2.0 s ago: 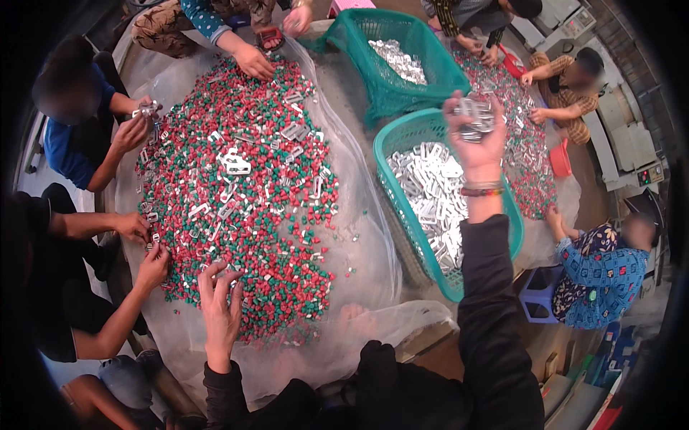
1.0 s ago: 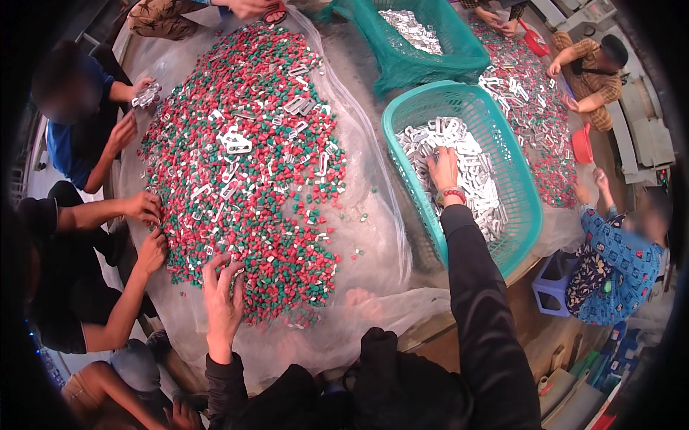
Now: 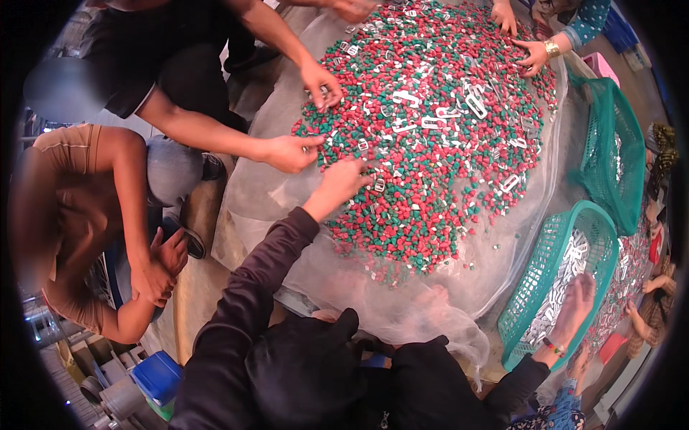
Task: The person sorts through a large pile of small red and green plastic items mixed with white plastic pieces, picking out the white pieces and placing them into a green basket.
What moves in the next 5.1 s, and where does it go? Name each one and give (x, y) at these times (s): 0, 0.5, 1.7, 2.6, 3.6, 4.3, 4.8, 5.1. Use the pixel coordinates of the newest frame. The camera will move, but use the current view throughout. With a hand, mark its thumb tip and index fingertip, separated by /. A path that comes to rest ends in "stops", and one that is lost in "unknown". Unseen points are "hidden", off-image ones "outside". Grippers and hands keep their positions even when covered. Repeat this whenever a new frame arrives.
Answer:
small white buckles: (379, 186) (345, 167) (425, 239) hidden hidden hidden (431, 257) (436, 253)
left hand: (369, 183)/(365, 169) (355, 158)/(354, 165) (431, 201)/(425, 195) (425, 122)/(426, 127) (386, 163)/(390, 151) (404, 135)/(404, 125) (424, 178)/(425, 170) (457, 249)/(470, 230)
right hand: (579, 281)/(585, 271) (378, 212)/(376, 199) (447, 217)/(424, 215) (459, 182)/(463, 174) (494, 196)/(490, 213) (433, 234)/(443, 262) (448, 228)/(417, 227) (469, 226)/(465, 218)

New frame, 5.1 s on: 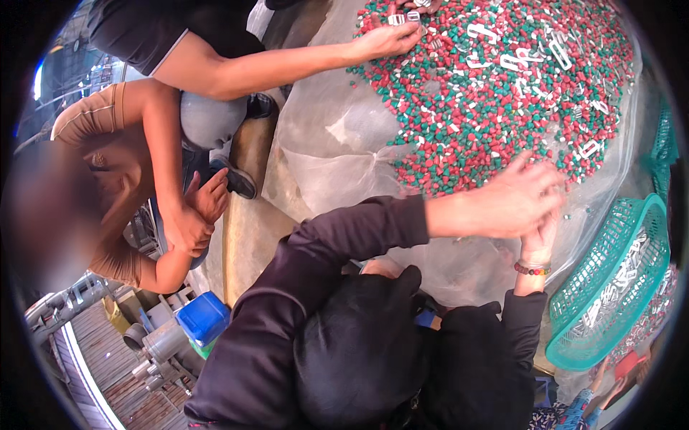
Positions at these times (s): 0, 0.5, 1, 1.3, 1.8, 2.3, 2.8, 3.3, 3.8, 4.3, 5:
small white buckles: (512, 216) (525, 211) (504, 221) (536, 247) (582, 293) (614, 334) hidden hidden hidden hidden hidden
white slotted plate: (588, 148) (588, 148) (588, 148) (588, 148) (588, 148) (588, 148) (588, 148) (567, 238) (542, 206) (536, 204) (538, 194)
white slotted plate: hidden hidden (487, 132) (487, 132) (476, 127) (577, 256) hidden hidden hidden hidden hidden
white slotted plate: hidden hidden hidden hidden hidden hidden hidden (584, 127) (556, 222) (531, 186) hidden
left hand: (537, 218)/(555, 199) (482, 135)/(480, 119) (476, 97)/(473, 81) (470, 100)/(471, 85) (480, 132)/(482, 126) (598, 270)/(595, 258) (590, 194)/(582, 185) (579, 131)/(575, 128) (562, 214)/(559, 220) (535, 207)/(532, 199) (538, 220)/(537, 215)
right hand: (549, 192)/(544, 181) (529, 197)/(522, 173) (518, 193)/(508, 208) (498, 159)/(501, 161) (555, 190)/(553, 181) (633, 338)/(633, 333) (612, 330)/(617, 320) (586, 245)/(589, 235) (559, 213)/(558, 208) (549, 209)/(547, 208) (555, 211)/(556, 203)

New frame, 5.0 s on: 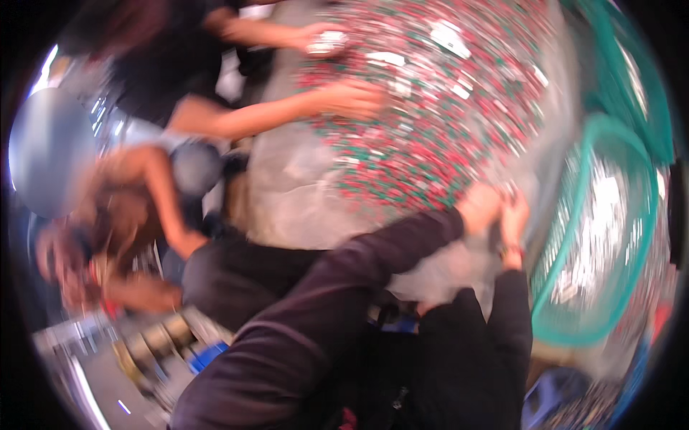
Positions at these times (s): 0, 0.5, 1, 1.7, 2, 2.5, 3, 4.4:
white slotted plate: (487, 182) (486, 175) (482, 194) (482, 195) (490, 197) (509, 215) (493, 230) (500, 225)
white slotted plate: hidden hidden (465, 172) (476, 176) (482, 178) (493, 183) (492, 233) hidden
left hand: (489, 206)/(488, 201) (463, 182)/(466, 168) (464, 193)/(470, 183) (471, 201)/(471, 194) (479, 192)/(485, 179) (504, 196)/(499, 187) (443, 51)/(449, 30) (419, 149)/(413, 138)
right hand: (505, 192)/(506, 184) (498, 181)/(501, 176) (493, 195)/(493, 194) (490, 196)/(489, 193) (501, 198)/(501, 197) (518, 218)/(523, 215) (505, 220)/(496, 211) (501, 216)/(502, 203)

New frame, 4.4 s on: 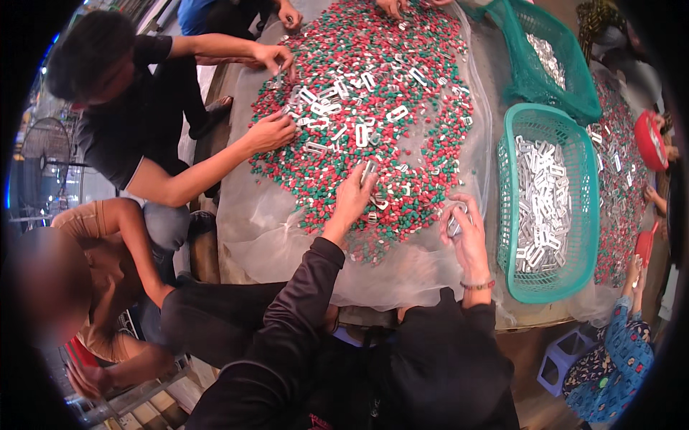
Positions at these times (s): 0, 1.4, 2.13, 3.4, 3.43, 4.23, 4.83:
white slotted plate: (456, 220) (416, 234) hidden (428, 209) (426, 210) (412, 200) (423, 218)
white slotted plate: hidden hidden (330, 139) hidden hidden (418, 205) hidden
left hand: (373, 176)/(367, 168) (343, 193)/(336, 185) (334, 144)/(336, 129) (340, 146)/(333, 137) (334, 149)/(329, 139) (365, 137)/(356, 125) (345, 153)/(341, 155)
right hand: (454, 209)/(452, 198) (417, 216)/(412, 223) (402, 197)/(406, 196) (427, 196)/(418, 197) (425, 198)/(416, 197) (422, 181)/(412, 178) (417, 218)/(411, 194)

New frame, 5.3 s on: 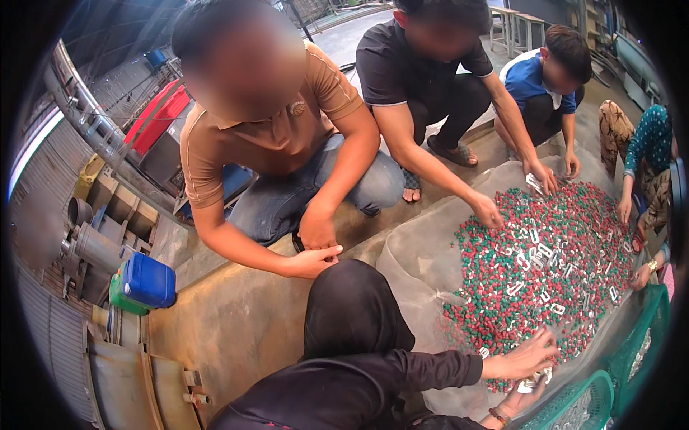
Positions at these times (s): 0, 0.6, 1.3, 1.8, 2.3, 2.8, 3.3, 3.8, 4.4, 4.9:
white slotted plate: hidden hidden hidden (540, 359) (524, 387) (514, 379) (527, 377) (527, 381) (527, 376) (515, 383)
left hand: (546, 366)/(552, 354) (500, 378)/(501, 376) (525, 312)/(526, 309) (543, 344)/(543, 345) (533, 328)/(530, 321) (522, 333)/(523, 328) (541, 339)/(543, 329) (545, 352)/(537, 350) (547, 316)/(548, 312) (525, 361)/(528, 353)

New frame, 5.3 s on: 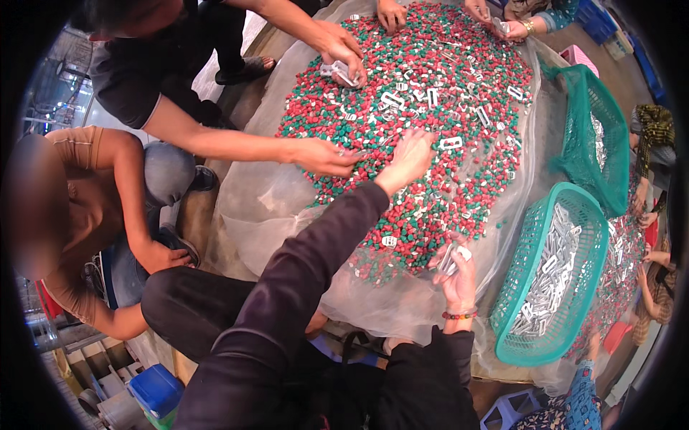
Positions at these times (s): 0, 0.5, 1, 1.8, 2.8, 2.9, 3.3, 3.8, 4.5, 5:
white slotted plate: (452, 259) (461, 269) (458, 277) (501, 304) (449, 287) (450, 291) (471, 263) (613, 321) hidden hidden
white slotted plate: (450, 143) (458, 124) hidden hidden hidden hidden hidden hidden hidden hidden
left hand: (434, 159)/(432, 143) (457, 139)/(452, 128) (420, 172)/(410, 167) (489, 135)/(497, 122) (392, 126)/(388, 121) (395, 139)/(391, 138) (465, 241)/(473, 228) (400, 243)/(407, 239) (404, 178)/(415, 160) (387, 192)/(388, 192)
right hand: (458, 252)/(452, 235) (463, 256)/(458, 244) (455, 268)/(450, 252) (504, 298)/(497, 294) (452, 281)/(448, 268) (452, 286)/(453, 265) (496, 261)/(480, 237) (615, 320)/(621, 308) (417, 265)/(426, 238) (450, 248)/(449, 248)

